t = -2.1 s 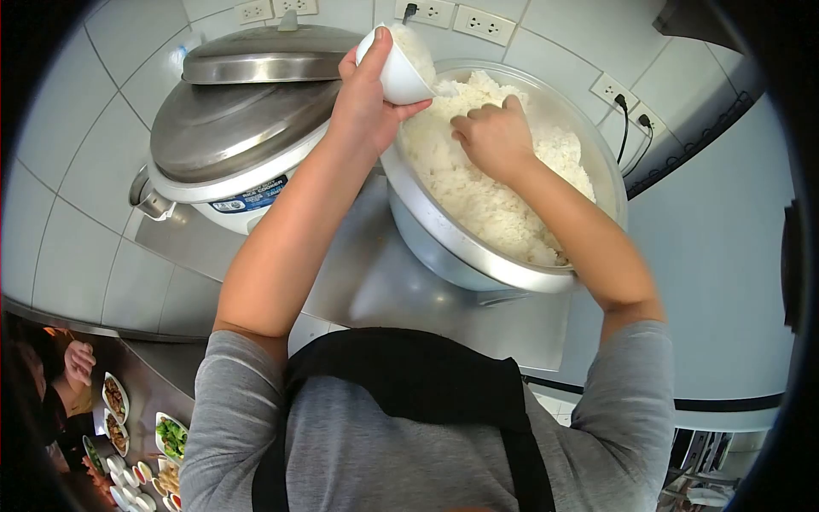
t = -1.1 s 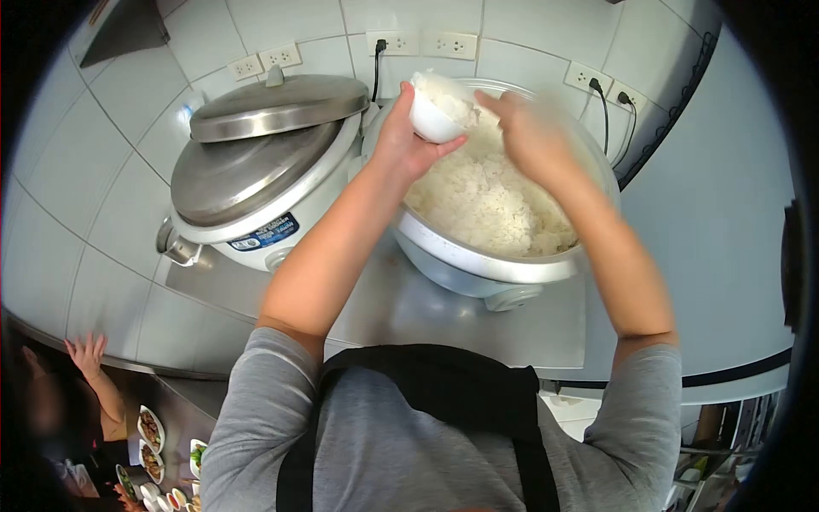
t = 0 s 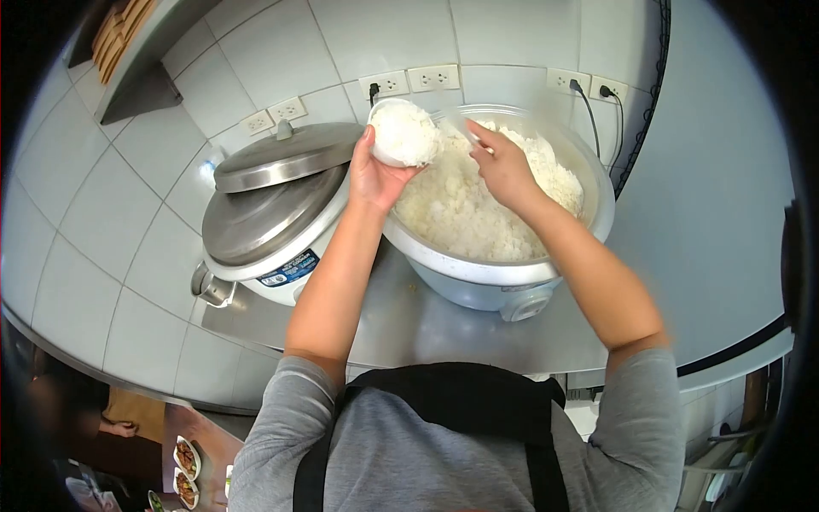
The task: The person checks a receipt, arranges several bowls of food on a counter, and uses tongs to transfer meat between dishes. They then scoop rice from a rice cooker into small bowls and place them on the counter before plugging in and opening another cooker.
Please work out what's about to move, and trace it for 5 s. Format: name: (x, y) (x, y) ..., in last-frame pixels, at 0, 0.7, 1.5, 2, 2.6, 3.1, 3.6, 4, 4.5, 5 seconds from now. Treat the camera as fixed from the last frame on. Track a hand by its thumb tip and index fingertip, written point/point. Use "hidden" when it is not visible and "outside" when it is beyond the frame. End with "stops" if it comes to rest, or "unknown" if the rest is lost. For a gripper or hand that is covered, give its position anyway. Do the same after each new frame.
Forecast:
small white bowl of rice: (402, 134) (383, 144) (414, 151) (388, 181) (261, 339) outside outside outside stops
translucent plastic rice paddle: (456, 123) (403, 141) (421, 142) (396, 172) (263, 367) outside outside (219, 466) (207, 98) (339, 80)
steel lid of the blue rice cooker: (288, 155) (288, 155) (288, 155) (288, 155) (288, 155) (288, 155) (288, 155) (288, 155) (288, 155) (272, 165)
left hand: (371, 127)/(395, 112) (366, 137)/(354, 126) (368, 151)/(410, 140) (344, 187)/(390, 164) (235, 386)/(243, 342) outside outside outside outside (289, 457)/(295, 453)
right hand: (477, 155)/(464, 130) (441, 158)/(426, 131) (482, 160)/(443, 137) (464, 183)/(430, 161) (321, 346)/(278, 353) outside outside (248, 485)/(240, 472) (221, 126)/(231, 123) (257, 116)/(264, 106)

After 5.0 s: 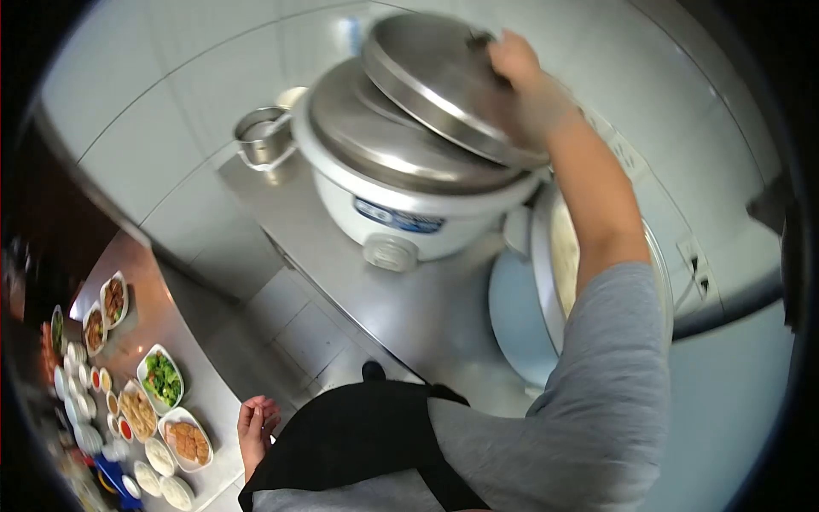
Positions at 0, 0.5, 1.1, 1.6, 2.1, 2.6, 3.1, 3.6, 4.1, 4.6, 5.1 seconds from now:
translucent plastic rice paddle: (645, 142) (678, 246) (603, 181) (235, 137) (243, 132) (251, 130) hidden hidden hidden hidden hidden
steel lid of the blue rice cooker: (450, 87) (617, 273) (619, 260) stops
black power plug with cord: (694, 262) hidden hidden hidden hidden hidden hidden hidden (696, 264) (712, 215) hidden
left hand: (255, 405)/(261, 401) (257, 413)/(261, 405) (224, 447)/(225, 438) (197, 430)/(196, 425) (207, 435)/(199, 425) (216, 428)/(206, 418) (192, 435)/(185, 427) (236, 431)/(227, 413) (339, 449)/(332, 425) (432, 460)/(428, 439) (385, 491)/(375, 475)
right hand: (492, 35)/(500, 33) (667, 249)/(677, 239) (619, 224)/(630, 181) (239, 129)/(244, 122) (252, 133)/(256, 128) (256, 103)/(262, 93) (232, 106)/(229, 99) (201, 24)/outside (698, 271)/(697, 271) (709, 249)/(704, 251) (630, 220)/(613, 182)

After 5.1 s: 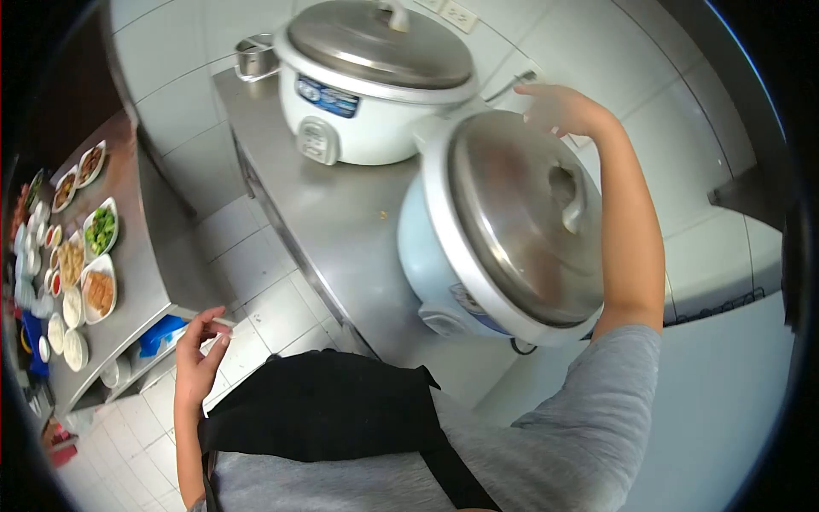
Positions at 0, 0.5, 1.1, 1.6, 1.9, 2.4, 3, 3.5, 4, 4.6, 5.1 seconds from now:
steel lid of the white rice cooker: (380, 42) (377, 44) outside (383, 50) (384, 51) (311, 40) stops
left hand: (223, 340)/(219, 313) (135, 358)/(120, 325) (128, 275)/(122, 250) (129, 288)/(121, 263) (126, 300)/(116, 275) (125, 341)/(114, 316) outside unknown
right hand: (530, 112)/(519, 87) (399, 20)/(409, 11) outside (402, 12)/(404, 1) (397, 14)/(398, 2) (162, 45)/(144, 31) unknown

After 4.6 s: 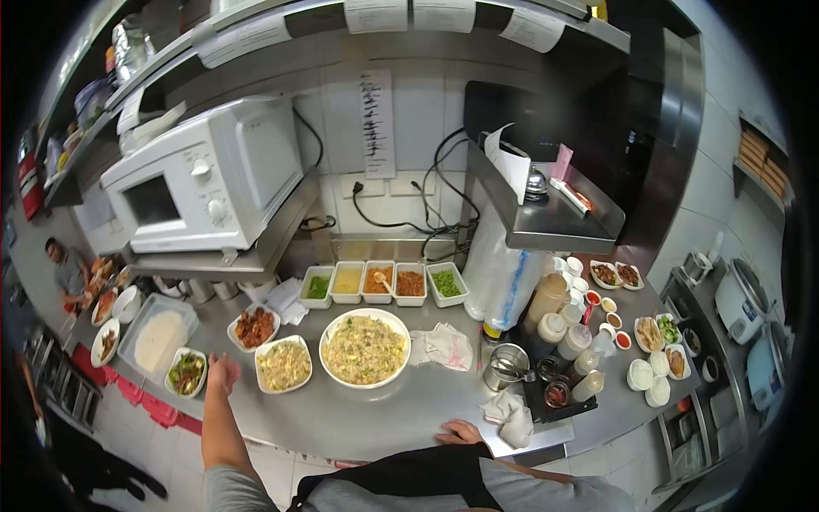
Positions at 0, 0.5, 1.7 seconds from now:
white square plate of fried meat: (253, 328) (254, 327) (462, 420)
left hand: (224, 356)/(216, 355) (245, 345)/(248, 340) (424, 449)/(424, 425)
right hand: (445, 448)/(440, 436) (442, 444)/(445, 429) (490, 439)/(482, 410)

